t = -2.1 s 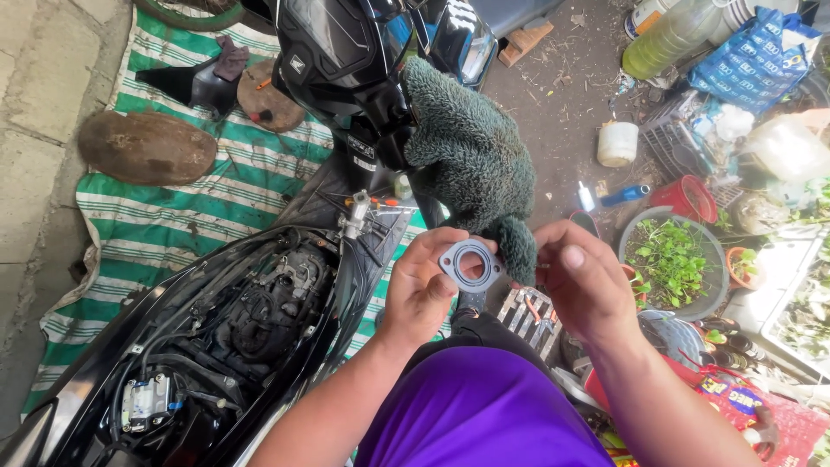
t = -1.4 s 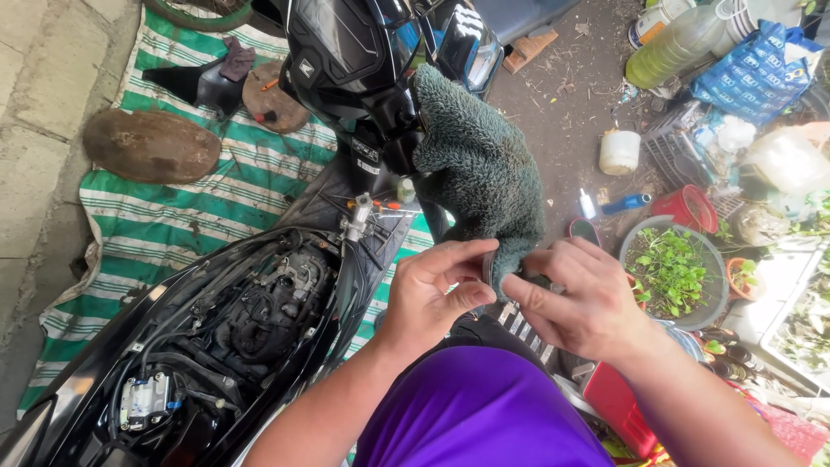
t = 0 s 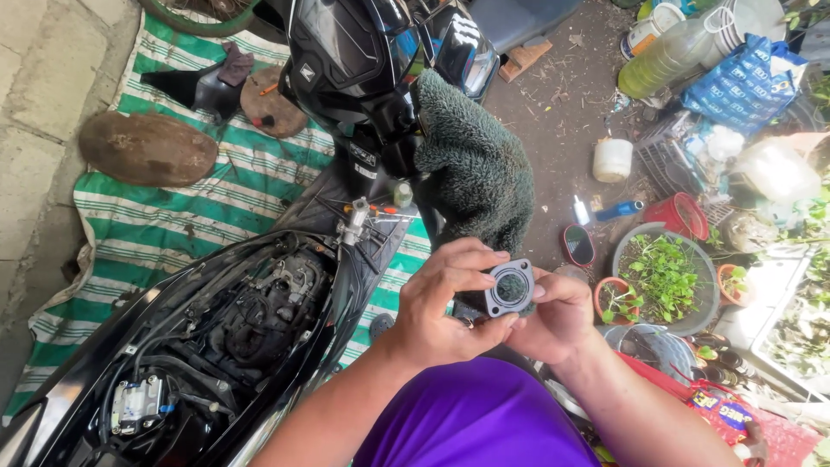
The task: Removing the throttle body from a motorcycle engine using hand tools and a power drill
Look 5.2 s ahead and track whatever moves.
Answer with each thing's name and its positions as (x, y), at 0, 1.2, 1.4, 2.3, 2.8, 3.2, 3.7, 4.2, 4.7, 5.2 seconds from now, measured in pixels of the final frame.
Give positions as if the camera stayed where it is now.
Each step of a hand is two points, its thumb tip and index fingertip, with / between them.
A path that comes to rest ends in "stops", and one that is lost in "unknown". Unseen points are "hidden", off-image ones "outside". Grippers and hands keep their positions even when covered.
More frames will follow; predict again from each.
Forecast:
black ring-shaped intake flange: (510, 288) (500, 282) (491, 278) (519, 321) (570, 232) (535, 122) (528, 59) hidden hidden hidden
black motorcycle seat: (521, 18) (521, 18) (521, 18) (521, 18) (521, 18) (521, 18) (521, 18) (521, 18) (527, 27) (501, 17)
left hand: (521, 308)/(494, 285) (514, 311)/(464, 249) (507, 308)/(460, 250) (529, 343)/(512, 292) (595, 226)/(580, 195) (541, 126)/(521, 112) (525, 54)/(517, 56) (510, 31)/(498, 44) (503, 71)/(495, 84) (446, 42)/(435, 51)
right hand: (533, 299)/(508, 284) (504, 298)/(489, 294) (512, 299)/(492, 291) (487, 317)/(472, 304) (575, 253)/(566, 240) (637, 171)/(608, 168) (612, 76)/(599, 77) outside/(601, 13) outside outside

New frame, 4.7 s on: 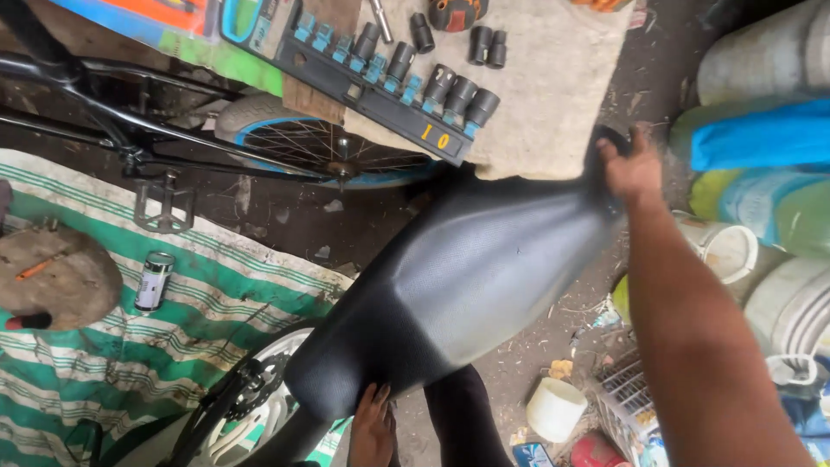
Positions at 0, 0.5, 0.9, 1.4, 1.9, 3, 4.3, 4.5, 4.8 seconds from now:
black ring-shaped intake flange: hidden hidden (262, 249) (253, 300) (120, 299) (65, 219) (202, 295) (164, 376) outside
black motorcycle seat: (460, 279) (417, 262) (399, 239) (403, 223) (388, 230) stops
left hand: (376, 404)/(375, 382) (286, 340)/(279, 322) (251, 251)/(248, 244) (262, 313)/(231, 290) (125, 302)/(120, 295) (27, 223)/(91, 204) (207, 297)/(203, 297) (175, 383)/(150, 374) outside
right hand: (600, 140)/(636, 130) (579, 185)/(623, 178) (571, 224)/(603, 233) (505, 281)/(511, 264) (185, 281)/(207, 262) (15, 203)/(2, 184) (6, 239)/outside outside (79, 345)/(98, 337)

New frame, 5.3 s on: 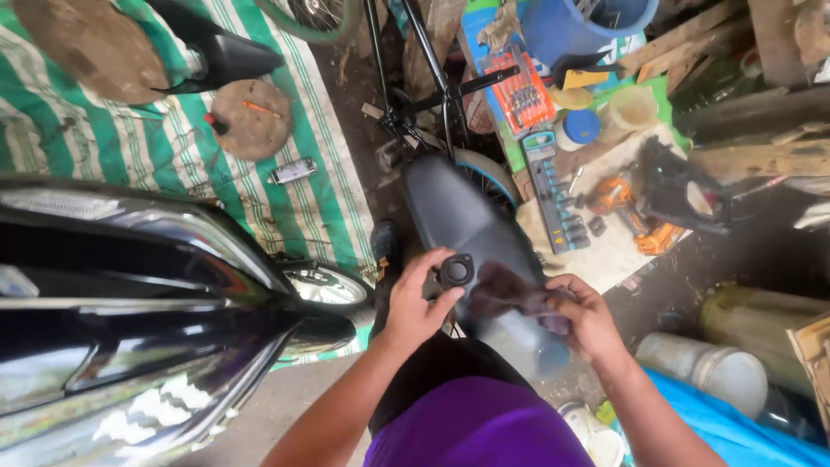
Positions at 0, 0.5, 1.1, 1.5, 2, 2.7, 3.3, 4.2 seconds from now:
black ring-shaped intake flange: (455, 270) (451, 404) (374, 462) (425, 341) (460, 281) hidden hidden hidden
purple rag: (512, 296) (470, 416) outside (443, 362) (482, 282) (532, 232) (536, 234) (563, 237)
orange cordless impact wrench: (632, 214) (632, 214) (632, 214) (632, 214) (632, 214) (624, 214) (617, 226) (562, 327)
left hand: (461, 285)/(445, 247) (455, 431)/(460, 389) outside/(386, 437) (429, 358)/(429, 329) (468, 290)/(464, 272) (518, 226)/(517, 225) (526, 218)/(532, 227) (579, 224)/(563, 237)
right hand: (545, 301)/(546, 283) (458, 403)/(466, 377) (395, 465)/(406, 436) (511, 311)/(508, 300) (569, 172)/(569, 169) (613, 237)/(622, 229) (612, 235)/(616, 231) (549, 347)/(554, 342)

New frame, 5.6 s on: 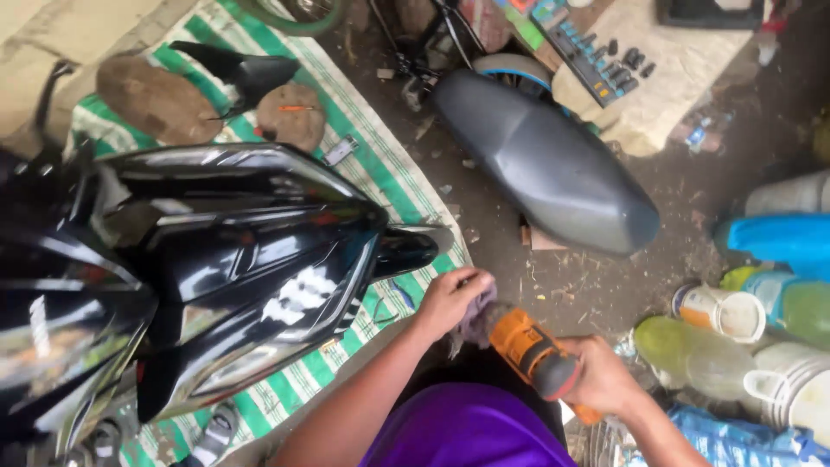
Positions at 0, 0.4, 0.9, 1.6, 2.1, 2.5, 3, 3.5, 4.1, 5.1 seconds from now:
purple rag: (476, 315) (395, 394) outside outside outside outside outside (164, 434) (208, 379) (195, 388)
orange cordless impact wrench: (538, 361) (521, 431) outside outside outside outside outside outside (285, 381) (311, 363)
left hand: (486, 276)/(492, 281) (409, 381)/(414, 380) (436, 451)/(438, 462) outside outside (201, 446)/(203, 447) (127, 447)/(133, 430) (160, 409)/(171, 404) (205, 359)/(215, 354) (194, 374)/(205, 371)
right hand: (546, 389)/(536, 371) (535, 456)/(536, 448) outside outside outside outside outside outside (285, 396)/(299, 381) (307, 361)/(308, 351)

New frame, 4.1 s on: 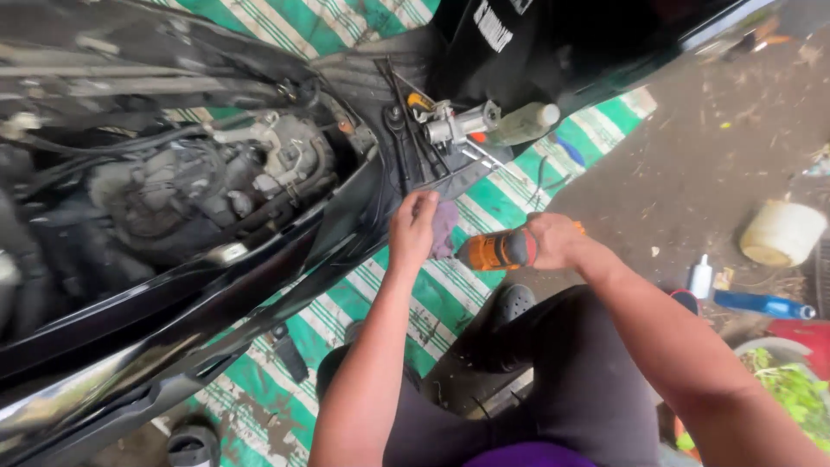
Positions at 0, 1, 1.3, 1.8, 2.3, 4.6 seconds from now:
purple rag: (444, 228) (449, 231) (459, 251) (481, 273) (493, 246) (429, 192)
orange cordless impact wrench: (508, 248) (462, 267) stops
left hand: (434, 193)/(434, 193) (434, 210)/(439, 211) (443, 209)/(449, 202) (475, 222)/(465, 207) (410, 186)/(393, 165) (446, 195)/(430, 152)
right hand: (519, 266)/(528, 243) (456, 265)/(452, 254) (481, 239)/(477, 234) (509, 265)/(497, 232) (501, 225)/(495, 222) (631, 285)/(617, 270)

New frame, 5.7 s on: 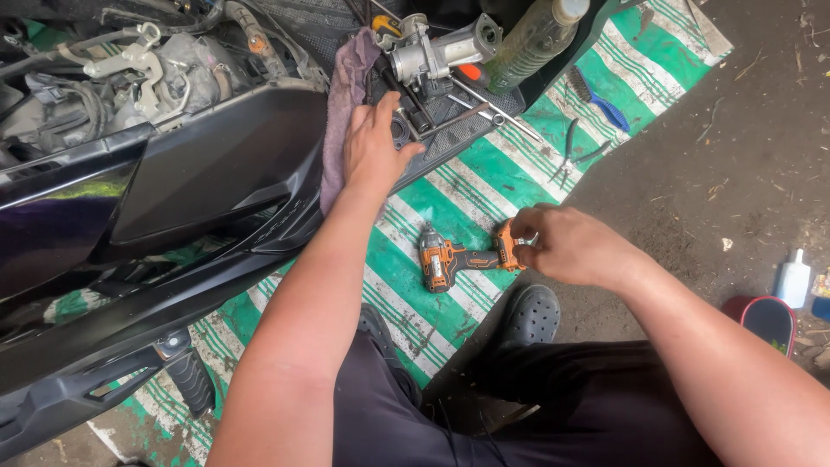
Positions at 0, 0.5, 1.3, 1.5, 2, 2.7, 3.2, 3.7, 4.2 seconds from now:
orange cordless impact wrench: (469, 259) (469, 259) (469, 252) (475, 226) (659, 257) (698, 253) (711, 259) (638, 282) (619, 295)
long chrome socket: (524, 240) (475, 195) (397, 121) (397, 121) (397, 121) (402, 130) (405, 135) (510, 207) (485, 221)
left hand: (421, 151)/(397, 94) (412, 137)/(395, 87) (333, 137)/(336, 113) (359, 164)/(339, 137) (313, 150)/(319, 140) (409, 101)/(395, 98) (401, 103)/(389, 97) (494, 171)/(514, 190) (493, 188)/(468, 207)
right hand: (519, 252)/(516, 237) (494, 270)/(496, 264) (459, 253)/(457, 245) (471, 244)/(461, 222) (623, 273)/(615, 239) (676, 257)/(634, 223) (691, 269)/(653, 217) (592, 297)/(580, 279) (570, 314)/(565, 313)

